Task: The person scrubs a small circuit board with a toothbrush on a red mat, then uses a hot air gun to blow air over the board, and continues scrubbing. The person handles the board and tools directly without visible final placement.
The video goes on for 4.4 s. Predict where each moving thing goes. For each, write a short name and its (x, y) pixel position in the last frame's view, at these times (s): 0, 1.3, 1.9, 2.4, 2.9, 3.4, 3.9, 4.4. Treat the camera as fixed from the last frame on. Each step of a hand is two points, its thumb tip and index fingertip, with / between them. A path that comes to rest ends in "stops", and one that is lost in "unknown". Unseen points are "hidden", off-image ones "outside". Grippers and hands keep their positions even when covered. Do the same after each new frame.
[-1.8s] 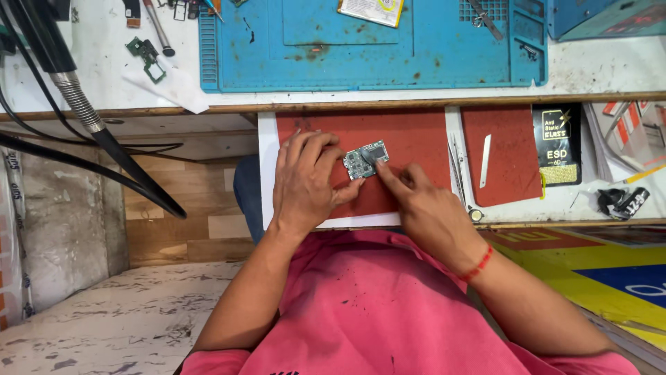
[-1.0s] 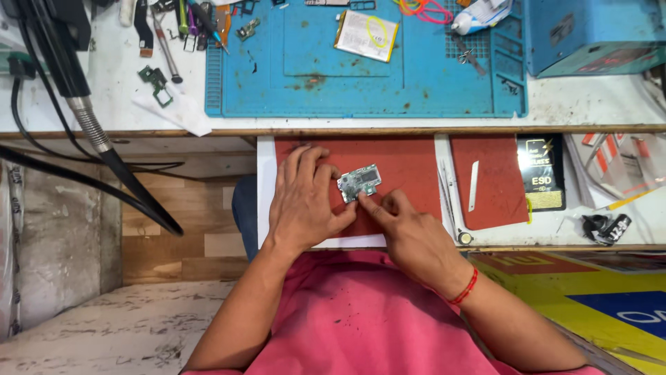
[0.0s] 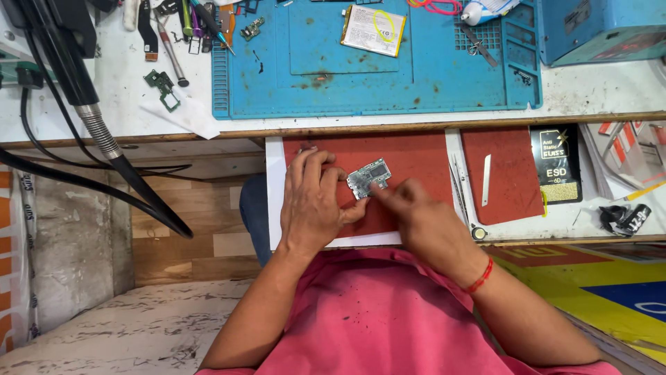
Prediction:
purple toothbrush: (368, 186) (377, 162) (367, 193) (375, 187) (361, 186) (382, 171) (381, 165) (379, 165)
right hand: (404, 207)/(377, 176) (409, 206)/(378, 174) (410, 220)/(377, 187) (411, 211)/(384, 180) (398, 218)/(369, 190) (409, 208)/(381, 175) (409, 210)/(382, 175) (406, 210)/(381, 180)

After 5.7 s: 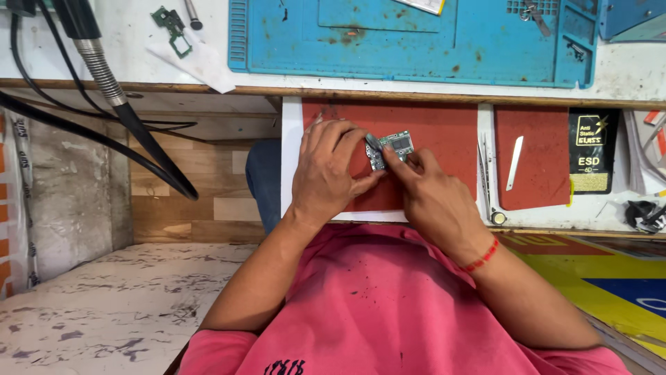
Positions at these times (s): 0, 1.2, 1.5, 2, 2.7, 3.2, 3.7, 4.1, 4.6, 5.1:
purple toothbrush: (379, 146) (385, 163) (410, 141) (396, 174) (413, 146) (409, 141) (414, 139) (392, 168) (391, 163) (392, 162)
left hand: (377, 175)/(362, 134) (377, 172)/(365, 140) (377, 172)/(366, 140) (375, 168)/(366, 141) (377, 170)/(368, 141) (376, 178)/(361, 143) (380, 178)/(360, 148) (381, 177)/(363, 142) (381, 179)/(365, 147) (380, 178)/(364, 147)
right hand: (416, 190)/(390, 154) (431, 195)/(400, 159) (438, 186)/(412, 150) (441, 206)/(407, 182) (446, 186)/(417, 151) (428, 191)/(408, 156) (435, 192)/(412, 156) (418, 197)/(398, 161) (430, 196)/(405, 160) (429, 187)/(402, 153)

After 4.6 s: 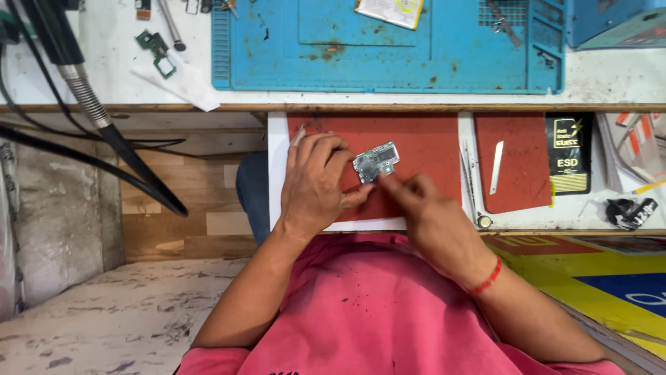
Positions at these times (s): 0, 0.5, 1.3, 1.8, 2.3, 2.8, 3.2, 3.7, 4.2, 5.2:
purple toothbrush: (376, 174) (376, 173) (390, 148) (462, 158) (477, 173) stops
black hot air gun with hose: (55, 32) (55, 32) (55, 32) (55, 32) (198, 52) (394, 196) (287, 202) (309, 191) (321, 201) (298, 200)
left hand: (367, 189)/(349, 159) (366, 188)/(349, 159) (365, 187)/(348, 160) (124, 95)/(63, 92) (173, 107)/(148, 75) (372, 269)/(345, 232) (312, 193)/(315, 171) (340, 189)/(338, 165) (345, 186)/(344, 168) (324, 197)/(326, 179)
right hand: (416, 204)/(389, 170) (414, 196)/(386, 163) (419, 196)/(392, 161) (462, 182)/(465, 157) (451, 180)/(499, 147) (395, 198)/(403, 172) (393, 200)/(410, 164) (418, 191)/(424, 164) (414, 195)/(413, 171) (393, 171)/(387, 144)

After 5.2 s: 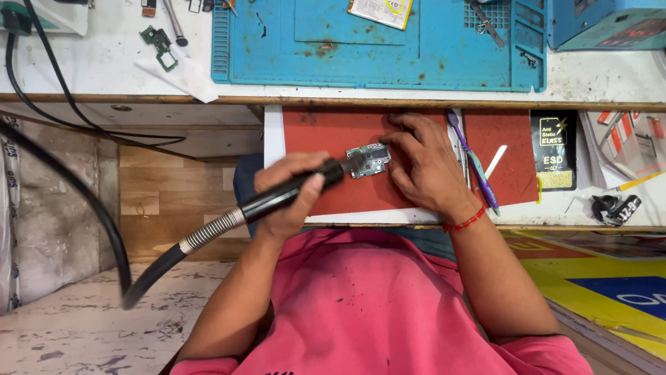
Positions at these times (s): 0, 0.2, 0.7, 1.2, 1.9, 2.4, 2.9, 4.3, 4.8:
black hot air gun with hose: (297, 189) (291, 193) (308, 211) (295, 186) (301, 192) (310, 205) (304, 194) (291, 191) (298, 200)

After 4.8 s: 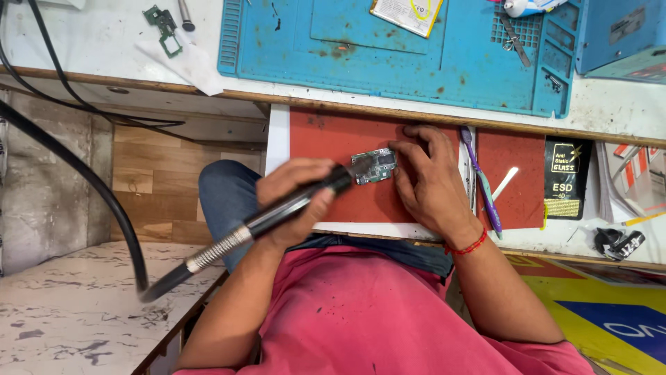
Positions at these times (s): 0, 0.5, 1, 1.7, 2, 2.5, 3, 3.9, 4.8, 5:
black hot air gun with hose: (305, 200) (312, 201) (298, 198) (308, 206) (295, 201) (293, 203) (295, 206) (312, 212) (299, 214) (287, 208)
left hand: (334, 194)/(330, 174) (335, 190)/(330, 169) (325, 189)/(325, 170) (332, 197)/(331, 179) (315, 184)/(313, 167) (322, 204)/(318, 181) (322, 203)/(317, 179) (335, 210)/(329, 186) (324, 204)/(317, 185) (316, 201)/(311, 180)
right hand: (397, 169)/(393, 142) (396, 169)/(391, 143) (396, 170)/(391, 143) (400, 167)/(399, 141) (407, 166)/(407, 139) (401, 174)/(398, 146) (397, 172)/(390, 150) (396, 179)/(389, 153) (395, 172)/(393, 146) (395, 173)/(393, 147)

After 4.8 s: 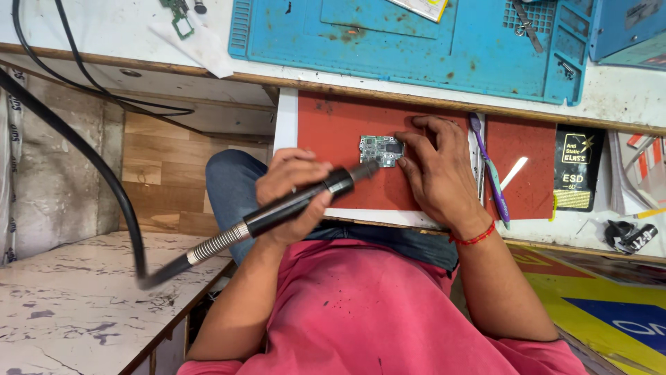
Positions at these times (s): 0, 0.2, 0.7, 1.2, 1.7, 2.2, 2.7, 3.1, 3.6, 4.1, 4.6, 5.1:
black hot air gun with hose: (305, 201) (294, 194) (310, 194) (308, 201) (300, 191) (306, 193) (312, 201) (304, 195) (308, 203) (303, 197) (302, 191) (307, 183)
left hand: (330, 191)/(323, 172) (322, 188)/(317, 167) (338, 189)/(329, 167) (331, 192)/(324, 170) (330, 182)/(321, 163) (338, 190)/(329, 166) (337, 191)/(330, 170) (335, 192)/(329, 171) (330, 191)/(323, 170) (324, 183)/(316, 164) (329, 182)/(319, 163) (337, 182)/(325, 158)
right hand: (402, 162)/(400, 135) (402, 163)/(401, 135) (403, 163)/(398, 136) (401, 165)/(395, 139) (399, 167)/(395, 140) (401, 169)/(399, 141) (402, 166)/(398, 140) (403, 165)/(400, 139) (402, 164)/(401, 138) (411, 155)/(414, 125) (411, 156)/(416, 127) (407, 161)/(408, 133)

